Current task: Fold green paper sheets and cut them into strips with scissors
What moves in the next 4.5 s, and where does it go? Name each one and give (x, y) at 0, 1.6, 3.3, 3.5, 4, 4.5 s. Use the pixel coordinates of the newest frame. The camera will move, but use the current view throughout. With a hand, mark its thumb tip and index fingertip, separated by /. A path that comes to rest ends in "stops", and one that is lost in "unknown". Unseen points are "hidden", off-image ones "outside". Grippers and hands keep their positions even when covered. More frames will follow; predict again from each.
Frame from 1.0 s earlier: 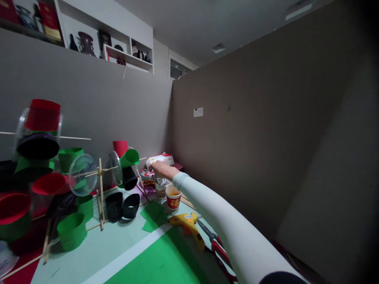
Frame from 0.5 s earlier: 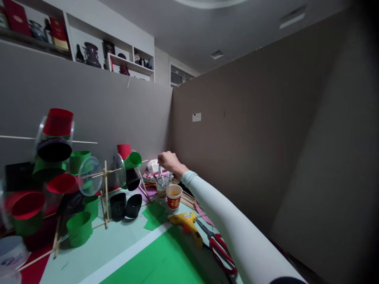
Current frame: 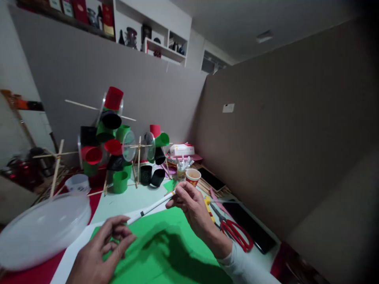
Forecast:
white double-ended marker: (155, 205) (172, 204) (163, 236) (157, 260) (144, 248) (145, 253)
white marker cap (dark tip): (134, 219) hidden (176, 260) (177, 275) hidden hidden
white marker cap (yellow tip): hidden (185, 191) (150, 210) hidden hidden hidden
right hand: (178, 185)/(177, 192) (176, 199)/(172, 204) (158, 225)/(156, 240) (147, 251)/(149, 271) (141, 258)/(153, 265) (146, 262)/(158, 266)

